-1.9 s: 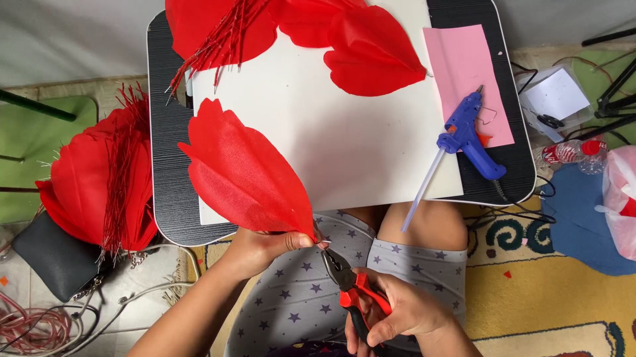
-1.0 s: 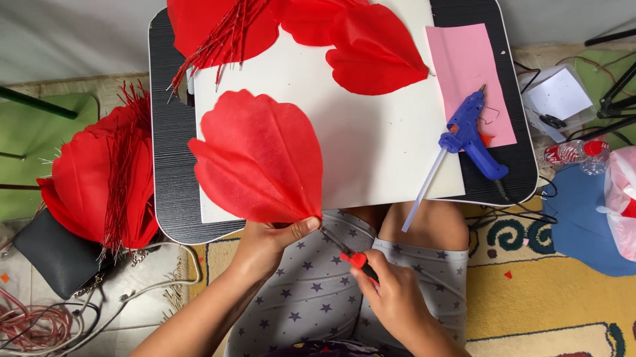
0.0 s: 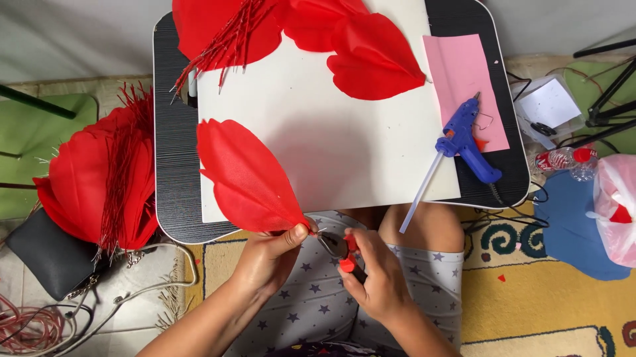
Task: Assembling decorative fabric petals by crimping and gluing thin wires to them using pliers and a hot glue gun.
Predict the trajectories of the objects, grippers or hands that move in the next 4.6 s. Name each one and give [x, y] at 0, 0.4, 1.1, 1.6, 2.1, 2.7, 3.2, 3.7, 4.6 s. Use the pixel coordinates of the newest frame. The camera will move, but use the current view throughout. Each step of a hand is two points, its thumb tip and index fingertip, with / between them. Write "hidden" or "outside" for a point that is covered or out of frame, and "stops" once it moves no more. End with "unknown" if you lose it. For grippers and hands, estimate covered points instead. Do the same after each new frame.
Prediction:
red and black pliers: [347, 256] [339, 263] [356, 284] [357, 290] [339, 275] [324, 198] [319, 216] [342, 222] [342, 223]
wired red fabric petal: [248, 178] [238, 163] [235, 168] [264, 170] [279, 156] [236, 86] [233, 86] [250, 92] [262, 109]
left hand: [306, 229]/[307, 226] [307, 220]/[306, 218] [305, 235]/[304, 239] [311, 249]/[310, 245] [312, 231]/[311, 234] [305, 152]/[303, 151] [301, 156]/[297, 156] [299, 169]/[296, 166] [304, 176]/[303, 170]
right hand: [343, 267]/[348, 233] [343, 281]/[331, 282] [374, 277]/[370, 310] [372, 275]/[353, 309] [360, 274]/[365, 272] [290, 230]/[332, 215] [314, 249]/[332, 242] [360, 242]/[341, 236] [362, 238]/[350, 245]

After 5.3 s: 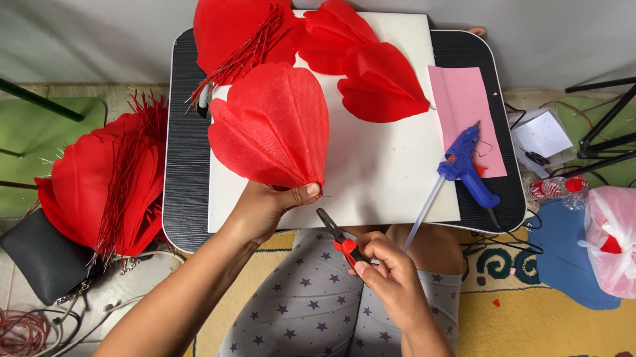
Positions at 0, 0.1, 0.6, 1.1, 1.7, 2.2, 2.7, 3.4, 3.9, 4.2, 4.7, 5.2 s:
red and black pliers: [346, 246] [346, 244] [353, 241] [350, 241] [354, 232] [354, 230] [355, 258] [359, 264] [360, 265] [361, 266] [365, 235] [375, 257]
wired red fabric petal: [272, 126] [272, 127] [284, 137] [284, 137] [267, 130] [242, 127] [253, 121] [266, 122] [286, 128] [286, 128] [259, 131] [226, 122]
left hand: [319, 189]/[315, 181] [316, 188]/[315, 182] [324, 197]/[322, 187] [321, 194]/[321, 183] [316, 189]/[310, 180] [307, 180]/[307, 184] [316, 205]/[317, 197] [319, 212]/[325, 194] [326, 217]/[324, 213] [324, 218]/[323, 213] [322, 189]/[315, 189] [310, 197]/[311, 197]
right hand: [358, 266]/[362, 272] [360, 264]/[366, 270] [364, 260]/[373, 269] [361, 251]/[354, 257] [346, 248]/[366, 257] [360, 246]/[368, 251] [377, 261]/[360, 278] [381, 267]/[364, 289] [380, 271]/[365, 290] [380, 273]/[370, 289] [358, 251]/[374, 249] [404, 256]/[386, 287]

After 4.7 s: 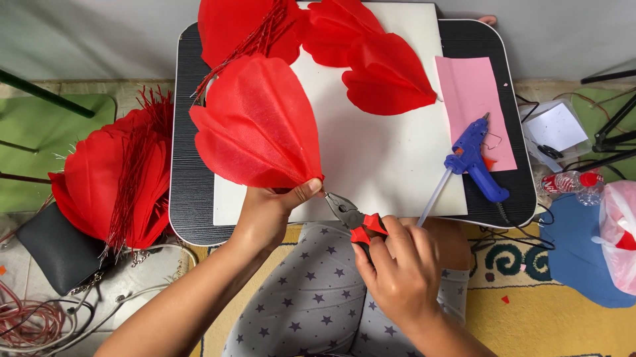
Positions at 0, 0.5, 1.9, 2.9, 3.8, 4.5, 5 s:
red and black pliers: [366, 228] [376, 250] [352, 274] [353, 276] [373, 277] [353, 279] [339, 290]
wired red fabric petal: [258, 123] [225, 114] [284, 122] [303, 135] [263, 119] [254, 131] [272, 128]
left hand: [322, 182]/[315, 182] [309, 189]/[311, 189] [323, 210]/[321, 200] [328, 213]/[325, 218] [320, 215]/[321, 213] [303, 217]/[309, 222] [309, 220]/[316, 224]
right hand: [358, 244]/[375, 242] [405, 249]/[386, 280] [375, 272]/[385, 298] [370, 286]/[381, 306] [398, 272]/[389, 310] [377, 283]/[361, 307] [362, 309]/[368, 323]

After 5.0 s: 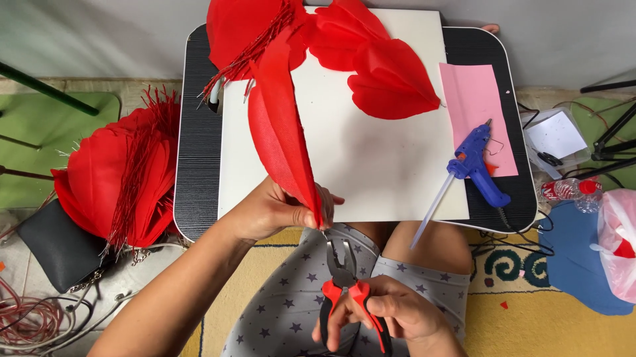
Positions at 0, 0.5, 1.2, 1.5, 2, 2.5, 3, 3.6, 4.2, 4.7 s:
red and black pliers: [346, 291] [351, 306] [351, 291] [356, 271] [372, 256] [368, 261] [363, 209] [368, 198] [368, 198] hidden
wired red fabric petal: [282, 129] [285, 144] [293, 146] [296, 128] [287, 113] [295, 113] [286, 120] [322, 141] [315, 161] [305, 160]
left hand: [317, 221]/[324, 225] [321, 236]/[322, 238] [319, 222]/[323, 226] [329, 211]/[331, 214] [331, 196]/[332, 197] [336, 196]/[331, 202] [317, 188]/[301, 193] [326, 215]/[323, 201] [309, 232]/[310, 216] [314, 235]/[315, 224]
right hand: [368, 310]/[372, 324] [379, 307]/[381, 325] [372, 289]/[370, 314] [374, 277]/[370, 295] [382, 272]/[391, 282] [392, 268]/[372, 293] [368, 221]/[369, 240] [366, 152]/[362, 94] [425, 117]/[393, 101] [362, 171]/[346, 165]

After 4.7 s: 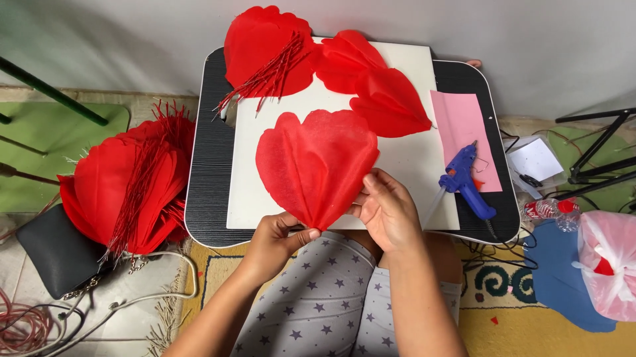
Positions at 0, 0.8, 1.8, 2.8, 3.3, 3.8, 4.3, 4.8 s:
red and black pliers: hidden hidden [359, 170] [346, 176] stops
wired red fabric petal: [316, 167] [329, 179] [263, 174] [255, 143] [372, 53] [384, 100] [381, 101] [387, 106]
left hand: [322, 236]/[323, 226] [323, 248]/[322, 244] [318, 229]/[306, 213] [314, 191]/[298, 178] [374, 124]/[369, 110] [344, 103]/[341, 92] [336, 103]/[338, 94] [334, 102]/[336, 94]
right hand: [367, 177]/[353, 172] [371, 173]/[360, 169] [368, 188]/[379, 176] [349, 196]/[358, 174] [408, 89]/[415, 87] [413, 113]/[427, 99] [407, 128]/[418, 115] [407, 133]/[418, 111]

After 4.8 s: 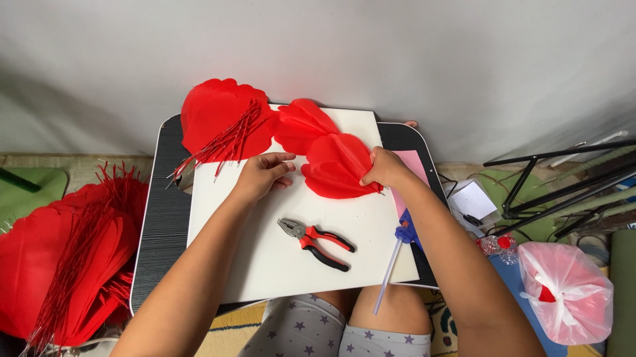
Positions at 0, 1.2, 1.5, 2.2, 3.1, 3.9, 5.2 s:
red and black pliers: [310, 237] [310, 237] [310, 237] [310, 237] [309, 237] [327, 195] [339, 188]
wired red fabric petal: [340, 166] [302, 117] [299, 119] [309, 123] stops
stack of flat red fabric petals: [227, 120] [227, 120] [227, 120] [227, 120] [227, 120] [230, 120] [222, 132]
bundle of thin red wires: [225, 138] [225, 138] [225, 138] [225, 138] [225, 138] [231, 141] [230, 157]
left hand: [291, 166]/[292, 158] [266, 149]/[269, 137] [279, 162]/[284, 151] [210, 142]/[197, 139] [175, 132]/[170, 127] [206, 127]/[195, 125] [202, 151]/[198, 149]
right hand: [361, 189]/[369, 169] [330, 101]/[340, 76] [320, 116]/[327, 92] [488, 281]/[486, 272] [320, 269]/[314, 250] [327, 202]/[310, 193] [333, 192]/[331, 173]

